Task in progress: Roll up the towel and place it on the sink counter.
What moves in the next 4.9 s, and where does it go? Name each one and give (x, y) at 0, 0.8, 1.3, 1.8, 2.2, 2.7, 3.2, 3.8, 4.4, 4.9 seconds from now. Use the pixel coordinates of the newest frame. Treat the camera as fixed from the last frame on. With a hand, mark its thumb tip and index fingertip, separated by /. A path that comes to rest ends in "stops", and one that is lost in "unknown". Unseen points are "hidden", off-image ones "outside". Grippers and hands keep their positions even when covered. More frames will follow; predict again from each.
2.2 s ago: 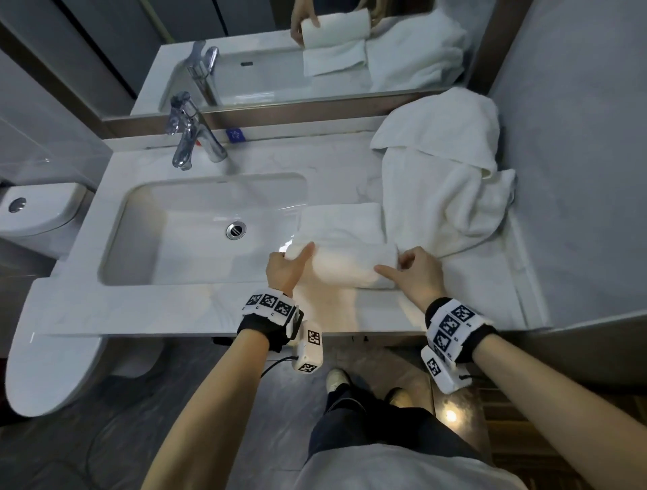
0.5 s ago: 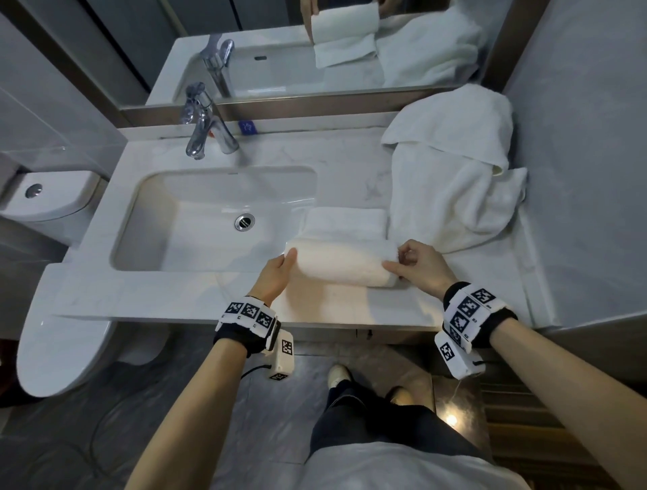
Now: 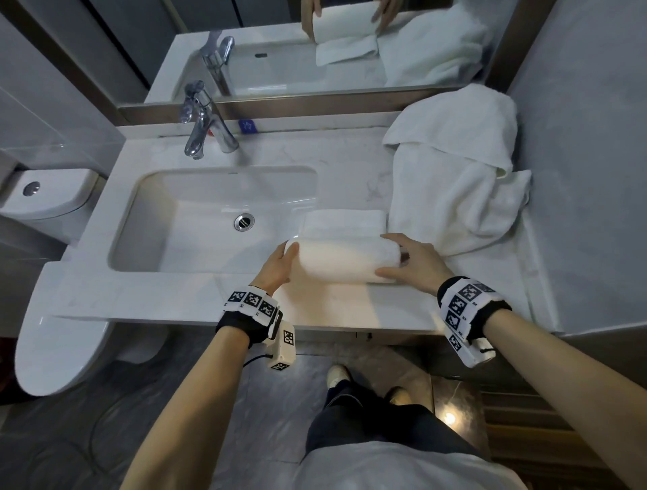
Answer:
rolled white towel: (344, 255) (326, 210) (318, 189) (320, 204) (337, 224) (452, 263) (489, 246) (469, 205) (500, 178) (541, 166)
white towel with red logo: (456, 169) (456, 169) (456, 169) (456, 169) (456, 169) (456, 169) (456, 169) (402, 135) (377, 123) (377, 123)
left hand: (294, 241)/(292, 239) (305, 225)/(305, 229) (303, 217)/(300, 229) (303, 214)/(300, 232) (320, 222)/(309, 229) (405, 239)/(390, 233) (439, 228)/(477, 210) (382, 140)/(384, 134) (462, 215)/(472, 201) (478, 222)/(526, 210)
right hand: (376, 274)/(382, 237) (369, 213)/(383, 229) (369, 235)/(377, 223) (375, 246)/(387, 241) (364, 275)/(363, 224) (447, 304)/(450, 265) (459, 306)/(471, 266) (449, 283)/(469, 255) (464, 272)/(508, 263) (503, 245)/(537, 245)

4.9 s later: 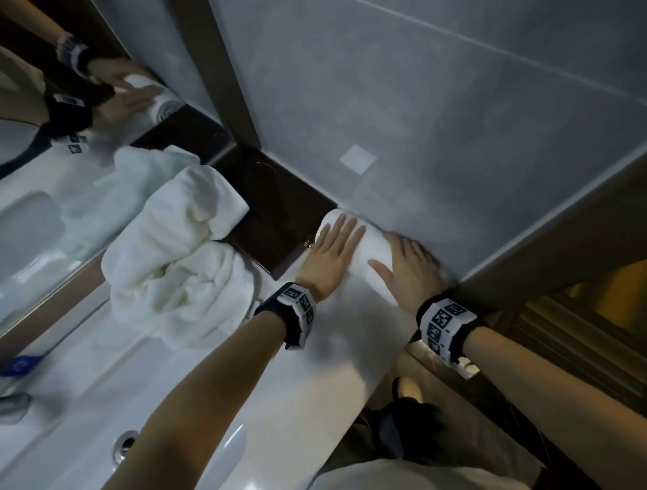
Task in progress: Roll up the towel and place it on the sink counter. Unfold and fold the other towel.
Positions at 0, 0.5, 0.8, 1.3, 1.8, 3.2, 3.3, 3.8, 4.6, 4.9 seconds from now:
rolled white towel: (364, 253) (357, 252) (356, 253) (346, 234) (363, 265) stops
white towel with red logo: (180, 255) (180, 255) (180, 255) (180, 255) (180, 255) (151, 304) (161, 296) (167, 295) (176, 294) (142, 311)
left hand: (337, 255)/(359, 223) (344, 249)/(353, 221) (347, 250)/(352, 221) (191, 272)/(179, 247) (220, 334)/(208, 319) outside/(14, 347) (31, 343)/(46, 345) (100, 291)/(117, 303) (112, 316)/(126, 313) outside/(11, 335)
right hand: (370, 261)/(387, 237) (366, 262)/(374, 228) (364, 265)/(372, 230) (307, 249)/(302, 235) (255, 286)/(238, 279) (192, 207)/(198, 206) (187, 220)/(193, 219) (142, 259)/(118, 275) (108, 318)/(138, 300) (153, 317)/(171, 300)

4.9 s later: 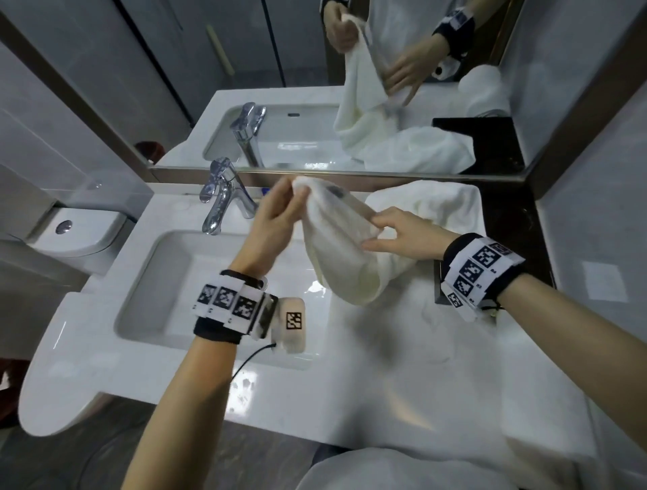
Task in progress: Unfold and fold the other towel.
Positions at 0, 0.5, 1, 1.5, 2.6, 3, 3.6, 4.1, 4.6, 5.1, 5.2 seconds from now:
white towel with red logo: (364, 237) (363, 227) (349, 223) (360, 244) (373, 250) (349, 219) (363, 247) (367, 244) (354, 212) (373, 236) (374, 244)
left hand: (304, 190)/(316, 190) (278, 201)/(288, 199) (267, 176)/(277, 178) (287, 201)/(294, 206) (308, 226)/(318, 237) (288, 197)/(294, 192) (298, 222)/(305, 231) (298, 249)/(303, 250) (277, 174)/(285, 156) (314, 238)/(309, 204) (307, 239)/(295, 217)
right hand: (363, 247)/(379, 247) (386, 164)/(399, 169) (394, 159)/(395, 140) (368, 207)/(377, 218) (369, 220)/(372, 226) (383, 172)/(374, 174) (388, 224)/(387, 218) (377, 231)/(378, 242) (392, 149)/(382, 146) (403, 207)/(412, 179) (409, 231)/(418, 202)

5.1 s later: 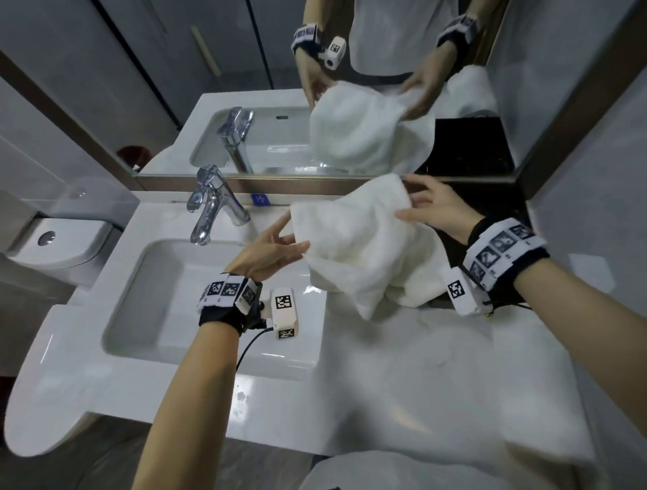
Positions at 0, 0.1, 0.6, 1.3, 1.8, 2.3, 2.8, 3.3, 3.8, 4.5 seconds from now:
white towel with red logo: (366, 242) (367, 249) (359, 282) (360, 306) (369, 300) (387, 270) (390, 285) (381, 293) (374, 291) (377, 282)
left hand: (306, 247)/(300, 211) (299, 246)/(286, 224) (301, 224)/(307, 194) (310, 237)/(301, 199) (309, 217)/(323, 231) (342, 197)/(351, 185) (357, 227)/(356, 226) (344, 239)/(349, 246) (343, 205)/(343, 207) (331, 248)/(339, 230)
right hand: (396, 213)/(404, 184) (402, 236)/(410, 205) (407, 318)/(408, 319) (362, 265)/(371, 275) (401, 216)/(394, 215) (443, 167)/(432, 172) (437, 210)/(439, 204) (415, 231)/(426, 214) (409, 224)/(409, 232) (399, 242)/(407, 236)

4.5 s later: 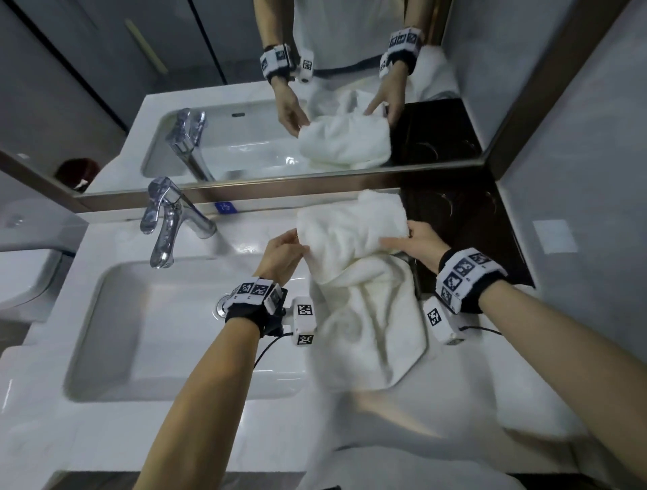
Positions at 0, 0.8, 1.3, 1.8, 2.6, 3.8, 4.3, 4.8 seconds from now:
white towel with red logo: (360, 283) (357, 242) (356, 249) (356, 265) (351, 270) (353, 264) (357, 244) (355, 224)
left hand: (308, 253)/(314, 233) (297, 204)/(300, 169) (295, 257)/(317, 185) (303, 219)/(309, 198) (311, 218)/(311, 217) (316, 231)/(317, 244) (309, 212)/(311, 201) (297, 227)/(302, 175)
right hand: (378, 240)/(384, 231) (419, 170)/(398, 166) (425, 207)/(404, 200) (413, 213)/(407, 205) (398, 224)/(395, 213) (393, 211)/(397, 218) (409, 192)/(396, 197) (426, 180)/(419, 164)

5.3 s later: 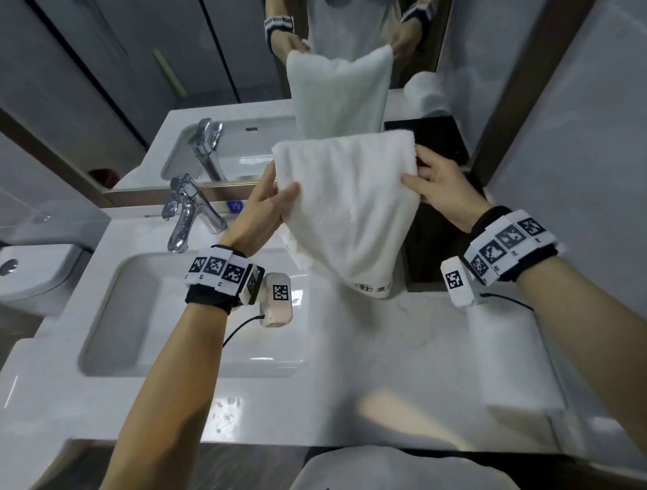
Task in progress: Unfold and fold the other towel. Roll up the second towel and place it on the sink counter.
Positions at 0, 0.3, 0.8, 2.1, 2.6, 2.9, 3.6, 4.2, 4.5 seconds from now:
white towel with red logo: (350, 207) (355, 230) (347, 247) (354, 280) (356, 306) (359, 314) (359, 330) (361, 336) (363, 342)
left hand: (298, 188)/(296, 157) (307, 206)/(304, 179) (307, 228)/(293, 229) (321, 288)/(331, 251) (333, 328)/(316, 313) (335, 356)/(321, 357) (336, 401)/(315, 378) (340, 420)/(314, 397) (361, 446)/(350, 426)
right hand: (400, 178)/(398, 148) (401, 188)/(389, 170) (386, 216)/(393, 216) (404, 280)/(403, 253) (408, 324)/(417, 302) (408, 352)/(416, 359) (416, 407)/(427, 385) (425, 427)/(441, 392) (433, 445)/(431, 424)

